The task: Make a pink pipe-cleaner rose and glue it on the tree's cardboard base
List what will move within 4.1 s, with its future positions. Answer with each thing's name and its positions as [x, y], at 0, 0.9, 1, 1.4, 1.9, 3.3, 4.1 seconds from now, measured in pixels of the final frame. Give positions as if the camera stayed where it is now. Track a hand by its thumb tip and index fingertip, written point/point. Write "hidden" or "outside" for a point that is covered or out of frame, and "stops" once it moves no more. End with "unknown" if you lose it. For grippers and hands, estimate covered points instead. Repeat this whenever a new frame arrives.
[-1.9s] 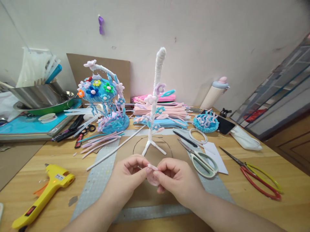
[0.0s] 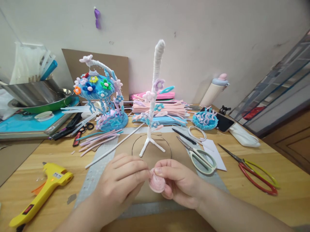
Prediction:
pink pipe-cleaner spiral rose: [157, 182] [157, 176] [157, 176] [157, 176] [158, 175] [157, 170] [157, 171]
left hand: [144, 175]/[154, 176] [142, 177]/[156, 177] [143, 177]/[156, 178] [143, 176]/[156, 178] [144, 176]/[155, 176] [140, 176]/[158, 174] [146, 162]/[148, 155]
right hand: [154, 170]/[157, 179] [154, 165]/[157, 174] [154, 165]/[158, 174] [155, 166]/[158, 173] [155, 164]/[158, 171] [157, 159]/[159, 167] [155, 164]/[158, 170]

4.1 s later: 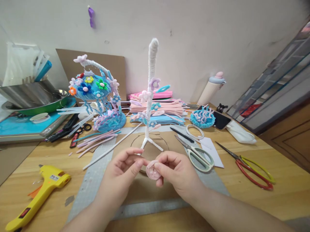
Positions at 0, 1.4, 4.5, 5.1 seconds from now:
pink pipe-cleaner spiral rose: [154, 170] [151, 172] hidden [147, 182]
left hand: [143, 162]/[145, 155] [152, 168]/[151, 175] unknown

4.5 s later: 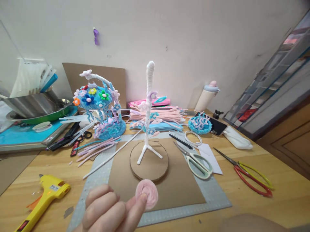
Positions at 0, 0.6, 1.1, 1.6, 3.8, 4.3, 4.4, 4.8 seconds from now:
pink pipe-cleaner spiral rose: hidden [147, 189] [148, 176] [143, 170] [139, 165] [140, 165] stops

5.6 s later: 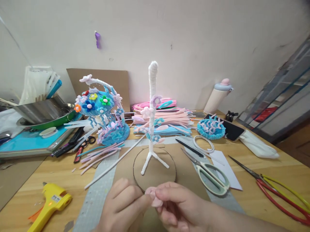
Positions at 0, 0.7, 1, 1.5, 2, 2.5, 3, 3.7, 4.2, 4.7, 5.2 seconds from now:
pink pipe-cleaner spiral rose: [154, 197] [157, 178] [158, 175] [157, 174] [157, 173] [157, 173] [158, 173] [157, 176] [157, 176] [155, 176] [155, 177]
left hand: [146, 199]/[156, 198] [140, 174]/[137, 186] [144, 175]/[143, 183] [151, 183]/[156, 185] [146, 185]/[157, 181] [153, 194]/[162, 185] [150, 189]/[158, 178] [125, 161]/[122, 176] [132, 172]/[137, 160] [151, 190]/[162, 179] [147, 195]/[161, 178]
right hand: [154, 191]/[156, 205] [153, 175]/[159, 189] [157, 171]/[163, 183] [159, 185]/[155, 183] [165, 178]/[157, 181] [164, 179]/[162, 185] [161, 171]/[164, 179] [171, 153]/[169, 154] [181, 170]/[169, 153] [167, 182]/[155, 182] [168, 191]/[152, 180]

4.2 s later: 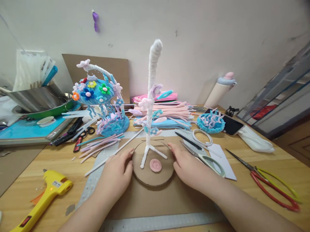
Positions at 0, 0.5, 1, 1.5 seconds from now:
left hand: [131, 161]/[136, 151] [150, 178]/[161, 168] [146, 183]/[160, 167] [139, 186]/[160, 168]
right hand: [179, 161]/[168, 145] [165, 171]/[154, 171] [166, 179]/[151, 169] [163, 184]/[151, 169]

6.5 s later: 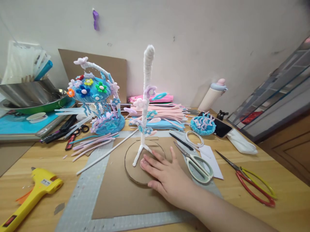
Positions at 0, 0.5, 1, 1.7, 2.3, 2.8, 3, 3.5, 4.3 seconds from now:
right hand: [147, 183]/[140, 163] [151, 174]/[146, 154] [154, 181]/[156, 147] [156, 176]/[156, 151] [154, 175]/[153, 149] [146, 187]/[138, 161] [144, 186]/[138, 161] [158, 182]/[143, 159] [153, 169]/[150, 151]

